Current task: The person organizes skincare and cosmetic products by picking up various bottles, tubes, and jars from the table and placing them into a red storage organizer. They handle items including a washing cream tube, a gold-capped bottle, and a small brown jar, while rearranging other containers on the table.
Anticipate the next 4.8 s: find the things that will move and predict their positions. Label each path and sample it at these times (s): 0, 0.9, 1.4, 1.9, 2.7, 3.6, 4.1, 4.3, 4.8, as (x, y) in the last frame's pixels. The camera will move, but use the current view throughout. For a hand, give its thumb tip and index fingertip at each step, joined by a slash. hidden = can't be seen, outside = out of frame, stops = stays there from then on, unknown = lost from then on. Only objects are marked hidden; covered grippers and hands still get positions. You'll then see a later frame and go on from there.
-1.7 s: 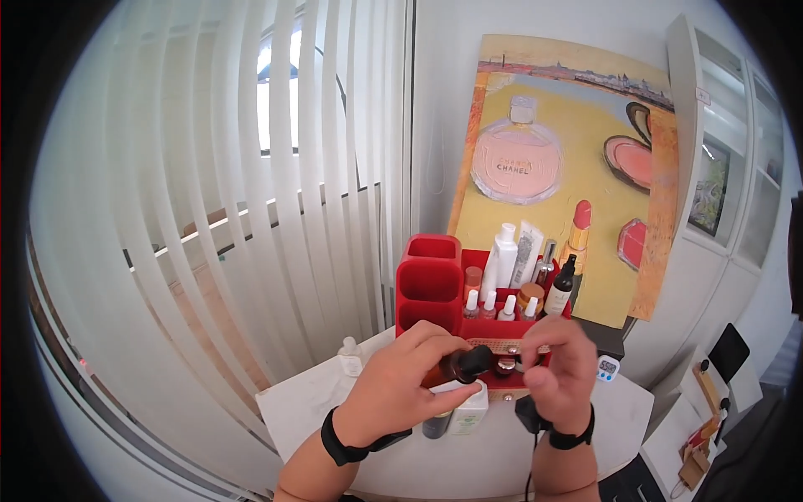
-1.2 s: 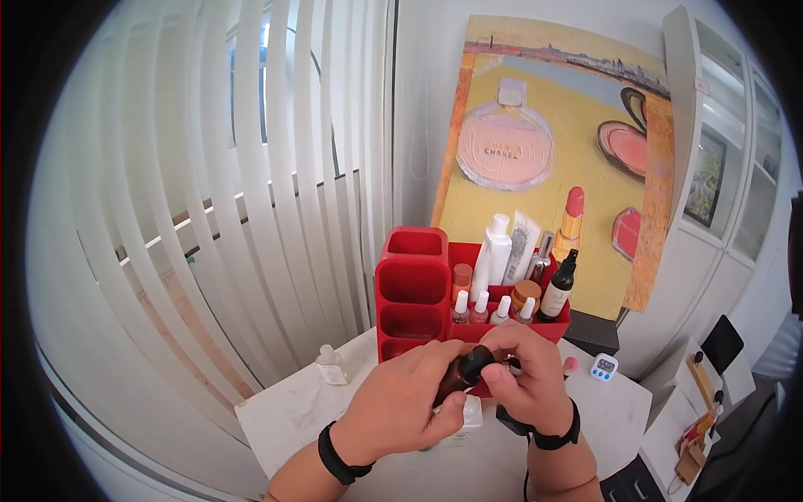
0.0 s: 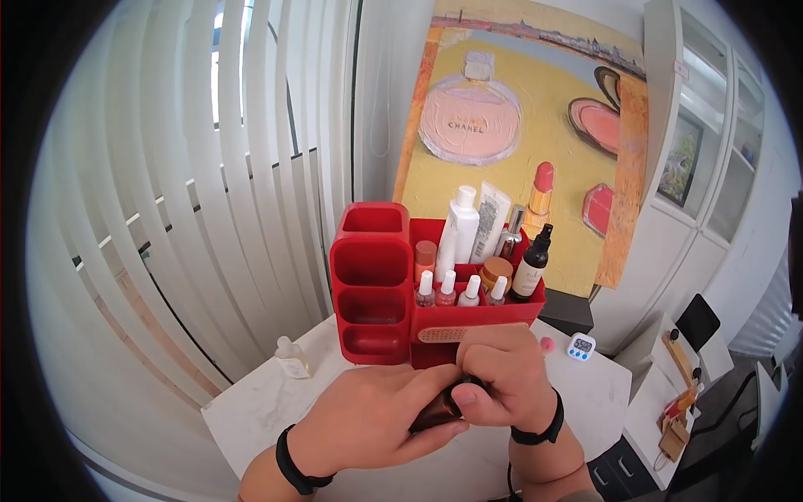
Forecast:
brown bottle with black flip cap: (444, 404) (437, 409) (433, 412) (433, 405) (431, 411) (433, 420) (433, 418) (433, 417) (431, 407)
left hand: (449, 429)/(453, 375) (448, 437)/(447, 381) (442, 440)/(441, 386) (441, 430)/(443, 376) (441, 439)/(443, 384) (441, 443)/(435, 403) (442, 441)/(442, 392) (440, 443)/(440, 393) (438, 430)/(436, 381)
right hand: (441, 390)/(479, 375) (442, 388)/(467, 384) (434, 417)/(466, 390) (438, 402)/(463, 379) (441, 403)/(464, 385) (432, 425)/(465, 397) (444, 411)/(464, 392) (439, 412)/(461, 390) (420, 394)/(463, 381)

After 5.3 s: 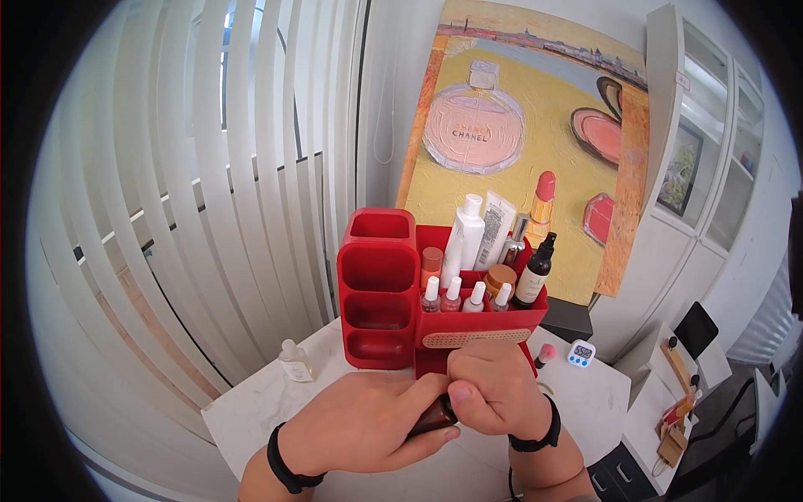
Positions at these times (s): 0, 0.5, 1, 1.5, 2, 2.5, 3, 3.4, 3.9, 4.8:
brown bottle with black flip cap: (438, 412) (439, 411) (445, 405) (423, 371) (443, 412) (493, 482) (501, 486) (456, 455) (428, 419) (422, 417)
left hand: (449, 436)/(437, 395) (451, 437)/(436, 399) (458, 433)/(453, 381) (443, 401)/(427, 341) (459, 444)/(455, 385) (449, 500)/(480, 456) outside/(485, 462) (453, 486)/(466, 420) (444, 451)/(447, 379) (437, 444)/(429, 371)
right hand: (443, 387)/(463, 388) (449, 383)/(463, 387) (473, 355)/(472, 381) (431, 420)/(459, 283) (434, 459)/(447, 329) (452, 496)/(455, 443) outside/(448, 458) (449, 489)/(438, 387) (430, 467)/(432, 369) (418, 464)/(437, 365)

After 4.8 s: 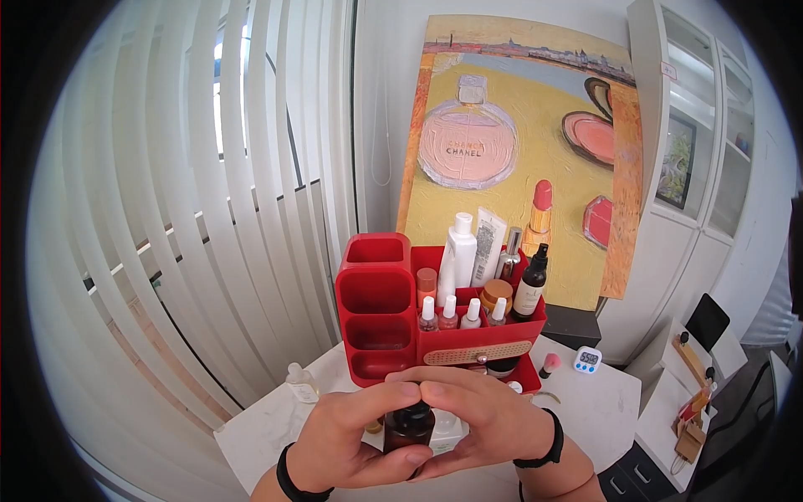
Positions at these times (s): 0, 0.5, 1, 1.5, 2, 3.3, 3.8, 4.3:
brown bottle with black flip cap: (408, 430) (406, 424) (408, 428) (408, 427) (407, 427) (405, 423) (426, 407) (513, 305)
left hand: (426, 456)/(411, 388) (425, 456)/(397, 379) (428, 461)/(403, 384) (429, 455)/(403, 378) (426, 455)/(399, 380) (427, 455)/(394, 373) (435, 443)/(421, 368) (397, 398)/(389, 364)

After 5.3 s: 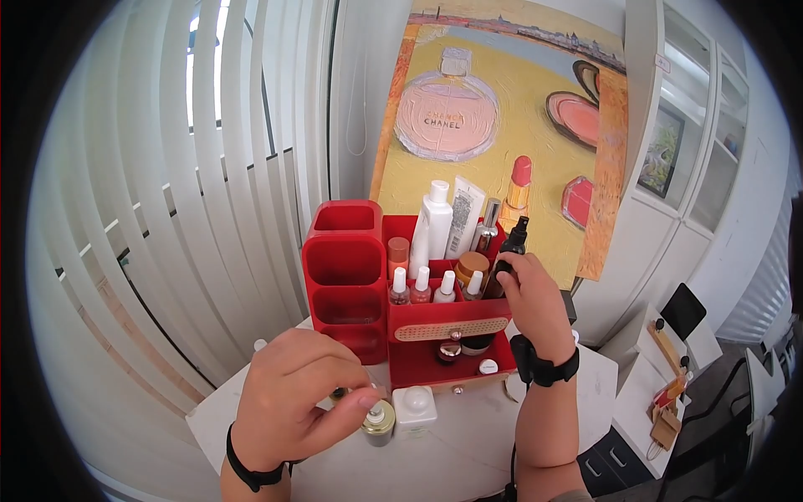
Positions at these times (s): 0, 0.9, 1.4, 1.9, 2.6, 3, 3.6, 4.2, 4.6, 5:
brown bottle with black flip cap: (497, 281) (494, 280) (508, 282) (507, 282) (515, 281) stops
right hand: (505, 274)/(505, 258) (502, 273)/(505, 255) (520, 272)/(515, 258) (512, 276)/(524, 260) (521, 273)/(530, 260) (522, 271)/(535, 254) (401, 401)/(399, 367) (381, 415)/(375, 399) (381, 418)/(381, 405) (383, 421)/(383, 408)

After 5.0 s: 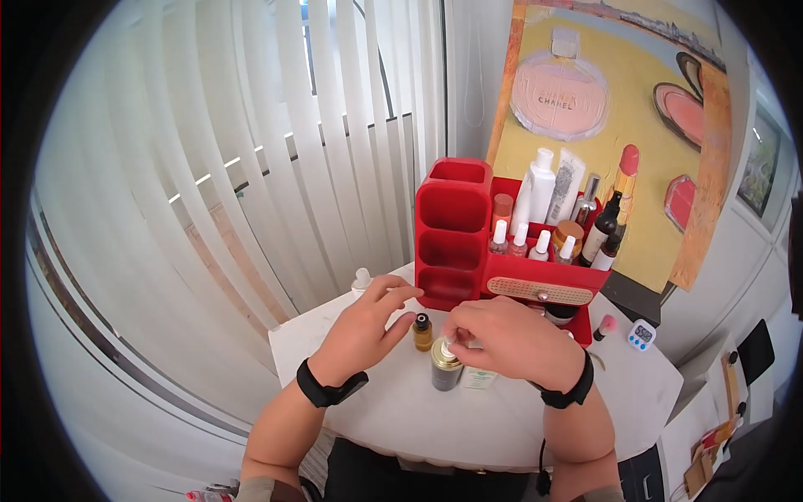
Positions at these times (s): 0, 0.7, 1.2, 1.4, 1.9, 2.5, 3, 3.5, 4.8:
dark spray bottle with gold collar: (445, 365) (443, 368) (440, 357) (436, 344) (433, 338) (431, 332) (439, 330) (360, 278) (395, 291)
small amber bottle with black cap: (423, 333) (425, 334) (416, 332) (409, 326) (407, 325) stops
left hand: (410, 319)/(418, 297) (425, 333)/(436, 313) (425, 336)/(424, 317) (421, 329)/(415, 313) (421, 326)/(413, 312) (422, 333)/(423, 298) (442, 355)/(443, 312) (351, 304)/(328, 253) (399, 297)/(390, 268)
right hand: (455, 348)/(458, 336) (453, 350)/(459, 341) (443, 353)/(446, 338) (447, 334)/(452, 323) (445, 326)/(449, 318) (453, 333)/(449, 303) (481, 338)/(491, 309) (477, 332)/(493, 307) (467, 345)/(492, 326)

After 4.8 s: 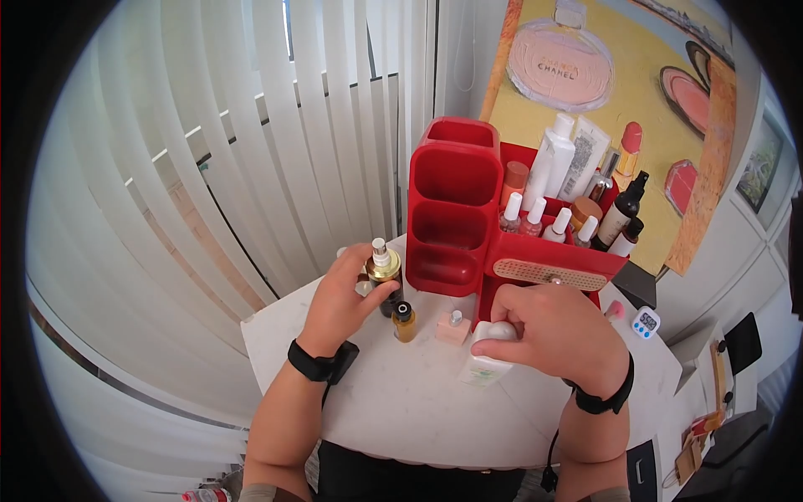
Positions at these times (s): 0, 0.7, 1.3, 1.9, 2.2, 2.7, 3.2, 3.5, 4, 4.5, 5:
white square bottle with round cap: (489, 351) (488, 354) (457, 359) (442, 365) (437, 359) (433, 360) stops
left hand: (391, 285)/(380, 250) (369, 276)/(357, 238) (445, 386)/(448, 323) (456, 403)/(456, 343) (453, 392)/(450, 339) (451, 391)/(445, 338) stops
right hand: (482, 350)/(511, 325) (476, 357)/(504, 328) (448, 375)/(461, 340) (429, 377)/(459, 347) (425, 369)/(480, 348) (431, 356)/(477, 353) (431, 363)/(467, 347) (429, 364)/(465, 348) (421, 367)/(472, 344) (427, 360)/(468, 345) (431, 359)/(470, 348)

